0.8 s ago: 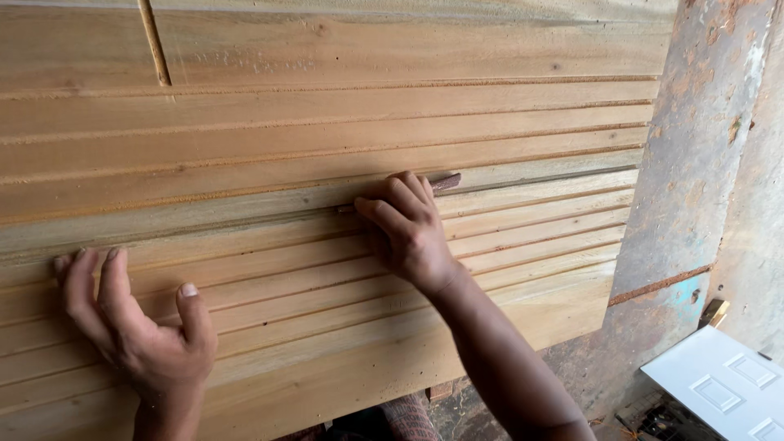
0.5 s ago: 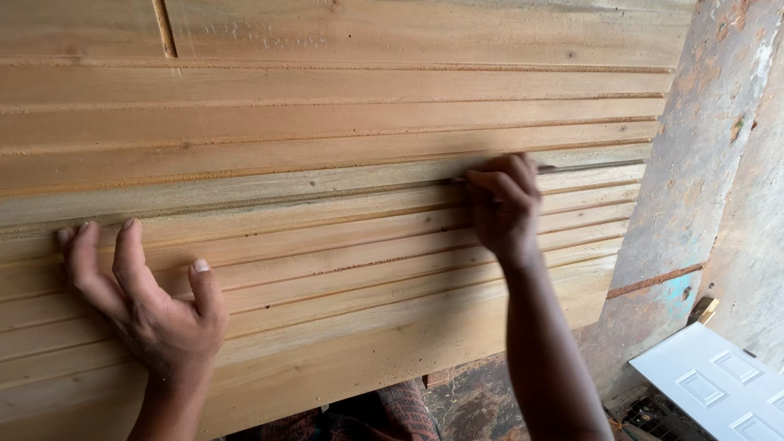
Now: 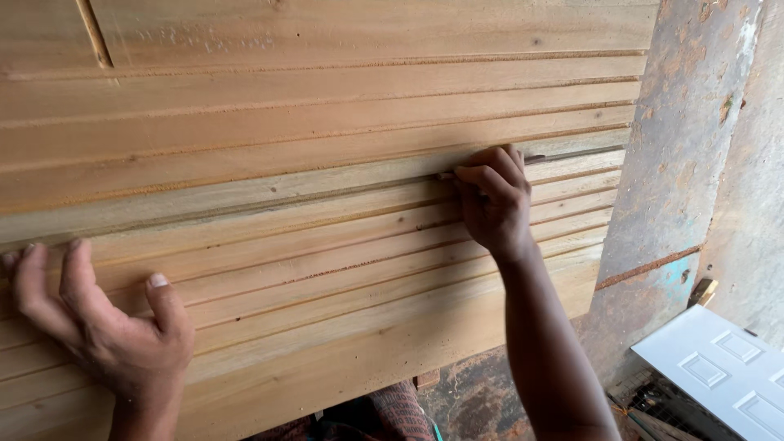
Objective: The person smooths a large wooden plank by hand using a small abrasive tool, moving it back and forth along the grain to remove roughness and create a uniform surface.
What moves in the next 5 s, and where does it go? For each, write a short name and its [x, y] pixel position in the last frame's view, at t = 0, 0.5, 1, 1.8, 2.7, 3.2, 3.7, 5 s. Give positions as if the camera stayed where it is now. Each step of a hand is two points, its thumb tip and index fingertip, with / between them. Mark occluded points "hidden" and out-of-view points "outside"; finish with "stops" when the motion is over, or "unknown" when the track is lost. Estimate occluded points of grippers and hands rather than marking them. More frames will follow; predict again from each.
folded brown sandpaper strip: [492, 167] [606, 155] [548, 156] [627, 159] [383, 211] [569, 214] [430, 248] [504, 216]
left hand: [148, 277]/[79, 250] [153, 304]/[111, 293] [171, 296]/[158, 287] [188, 286]/[138, 268] [225, 261]/[165, 233] [198, 280]/[153, 266] [209, 280]/[151, 252] [183, 290]/[106, 264]
right hand: [440, 165]/[440, 170] [556, 155]/[561, 158] [520, 180]/[522, 171] [585, 157]/[591, 157] [372, 234]/[363, 221] [543, 216]/[545, 217] [409, 264]/[398, 256] [465, 221]/[455, 220]

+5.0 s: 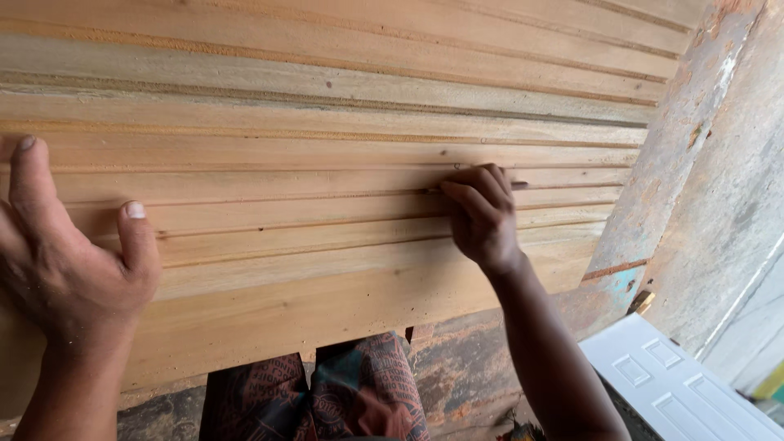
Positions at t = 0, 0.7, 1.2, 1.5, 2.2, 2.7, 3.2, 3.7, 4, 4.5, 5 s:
folded brown sandpaper strip: [478, 187] [464, 201] [436, 243] [299, 228] [271, 258] [392, 250] [499, 234] [554, 264] [320, 273] [112, 286] [19, 296]
left hand: [126, 216]/[36, 167] [90, 218]/outside [50, 229]/outside [37, 241]/outside [23, 274]/outside [327, 278]/[293, 246] [328, 284]/[306, 259] [395, 276]/[341, 248] [294, 349]/[229, 349] [184, 361]/[119, 353] [126, 362]/[61, 346]
right hand: [439, 190]/[431, 186] [426, 191]/[418, 189] [398, 226]/[395, 225] [299, 226]/[285, 225] [260, 258]/[242, 256] [380, 266]/[370, 251] [479, 250]/[470, 233] [511, 259]/[507, 254] [305, 278]/[289, 277] [113, 283]/[90, 283] [10, 288]/outside

